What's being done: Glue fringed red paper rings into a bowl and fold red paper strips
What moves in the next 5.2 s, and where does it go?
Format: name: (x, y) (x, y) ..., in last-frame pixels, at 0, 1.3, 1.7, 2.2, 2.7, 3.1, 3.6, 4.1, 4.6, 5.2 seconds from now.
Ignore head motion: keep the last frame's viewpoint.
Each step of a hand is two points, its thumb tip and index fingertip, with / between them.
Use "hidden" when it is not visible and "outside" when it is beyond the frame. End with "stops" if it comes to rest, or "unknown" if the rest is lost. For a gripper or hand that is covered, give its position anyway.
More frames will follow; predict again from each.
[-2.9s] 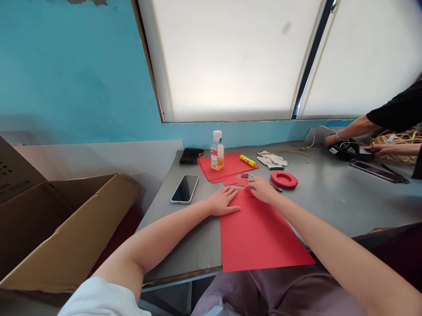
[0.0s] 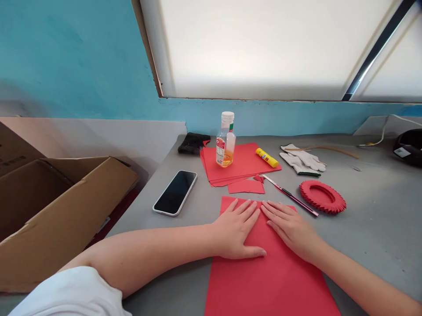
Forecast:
large red paper sheet: (265, 262) (266, 261) (267, 265) (265, 268) (265, 271) (270, 277) (267, 275) (269, 286) (269, 285) (265, 258)
left hand: (269, 257)/(263, 211) (266, 256)/(261, 208) (264, 254)/(260, 208) (264, 254)/(260, 210) (264, 254)/(259, 210) (264, 255)/(266, 212) (261, 253)/(258, 206) (236, 240)/(234, 201) (251, 239)/(249, 200) unknown
right hand: (270, 223)/(259, 208) (269, 228)/(257, 210) (266, 215)/(255, 204) (277, 209)/(266, 205) (309, 212)/(293, 210) (274, 222)/(261, 205) (265, 232)/(257, 206) (265, 231)/(257, 205) (264, 232)/(255, 207) (265, 233)/(254, 208)

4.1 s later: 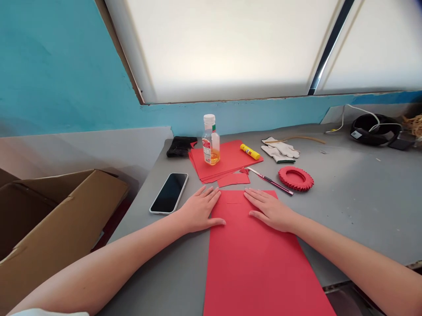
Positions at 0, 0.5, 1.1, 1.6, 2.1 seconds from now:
large red paper sheet: (257, 255) (257, 254) (252, 235) (253, 237) (252, 242)
left hand: (227, 225)/(224, 193) (240, 221)/(236, 190) unknown
right hand: (252, 213)/(243, 194) (251, 214)/(242, 195) (252, 215)/(241, 196) (251, 211)/(240, 196) (245, 194)/(241, 195)

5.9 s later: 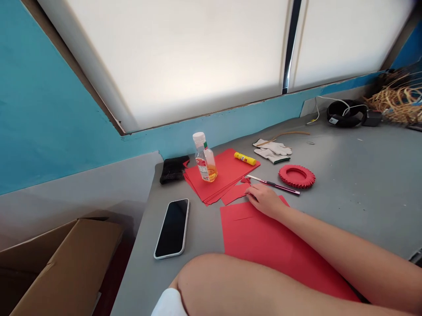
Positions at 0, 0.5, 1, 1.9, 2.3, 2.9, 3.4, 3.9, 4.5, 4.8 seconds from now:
large red paper sheet: (270, 246) (304, 247) (282, 259) (273, 252) (261, 243) (255, 238) (257, 238) (260, 243) (263, 252) (263, 259)
right hand: (250, 194)/(247, 197) (250, 194)/(248, 197) (253, 211)/(252, 203) (265, 198)/(273, 196) (263, 200)/(262, 198) (249, 224)/(233, 210) (248, 222)/(234, 209) (249, 221)/(238, 209) (277, 204)/(264, 205) (276, 201)/(269, 206)

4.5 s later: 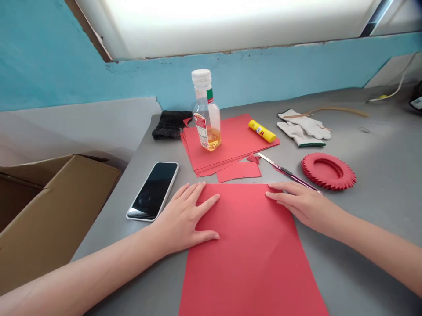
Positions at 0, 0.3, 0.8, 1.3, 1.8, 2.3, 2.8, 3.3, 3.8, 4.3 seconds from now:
large red paper sheet: (247, 251) (245, 258) (250, 261) (258, 262) (251, 254) (253, 256) (249, 250) (252, 250) (254, 257) (252, 259)
left hand: (218, 237)/(219, 197) (213, 233)/(212, 196) (217, 192)/(219, 180) (212, 194)/(217, 190) (206, 194)/(208, 187) (213, 216)/(218, 195) (230, 260)/(223, 208) (227, 231)/(220, 198) (227, 231)/(218, 201) (233, 226)/(221, 193)
right hand: (285, 201)/(267, 197) (286, 197)/(273, 200) (265, 199)/(256, 187) (254, 188)/(256, 190) (248, 189)/(244, 184) (233, 216)/(219, 204) (233, 218)/(219, 201) (233, 218)/(220, 199) (227, 197)/(216, 186) (254, 191)/(247, 188)

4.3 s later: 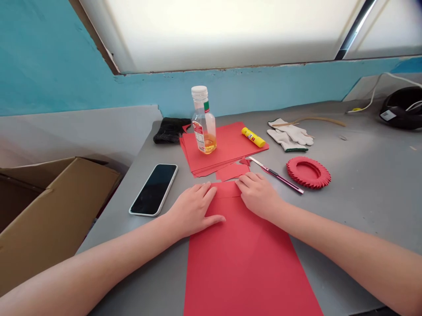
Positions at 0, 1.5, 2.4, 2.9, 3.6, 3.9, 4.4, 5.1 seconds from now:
large red paper sheet: (241, 248) (241, 251) (241, 248) (232, 247) (236, 249) (243, 250) (245, 253) (244, 246)
left hand: (225, 218)/(215, 191) (214, 201)/(218, 182) (207, 197)/(218, 181) (200, 189)/(203, 178) (201, 190)/(203, 185) (205, 192)/(206, 192) (217, 220)/(223, 202) (232, 258)/(225, 212)
right hand: (244, 189)/(238, 187) (257, 191)/(250, 183) (249, 186)/(249, 185) (255, 183)/(260, 186) (255, 185)/(259, 187) (257, 188)/(260, 185) (227, 222)/(215, 203) (228, 222)/(215, 203)

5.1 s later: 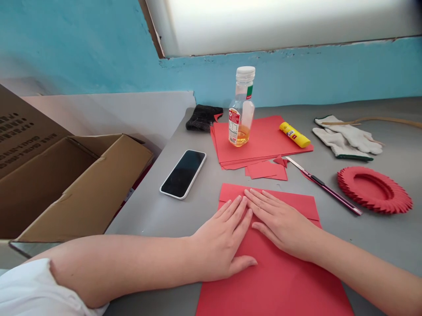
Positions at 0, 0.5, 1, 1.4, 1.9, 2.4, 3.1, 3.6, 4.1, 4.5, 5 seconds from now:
large red paper sheet: (273, 256) (273, 261) (271, 261) (271, 263) (271, 263) (271, 260) (268, 264) (265, 268) (273, 279) (271, 270) (272, 269)
left hand: (257, 265)/(254, 212) (257, 265)/(250, 207) (254, 230)/(248, 202) (253, 233)/(244, 206) (255, 243)/(244, 204) (255, 247)/(246, 204) (241, 250)/(246, 201) unknown
right hand: (255, 223)/(242, 200) (256, 224)/(243, 199) (255, 214)/(246, 193) (260, 212)/(254, 191) (306, 211)/(300, 199) (262, 199)/(248, 190) (288, 202)/(272, 192) (322, 208)/(307, 199) (263, 230)/(258, 200) (269, 232)/(259, 201) (251, 222)/(244, 195)

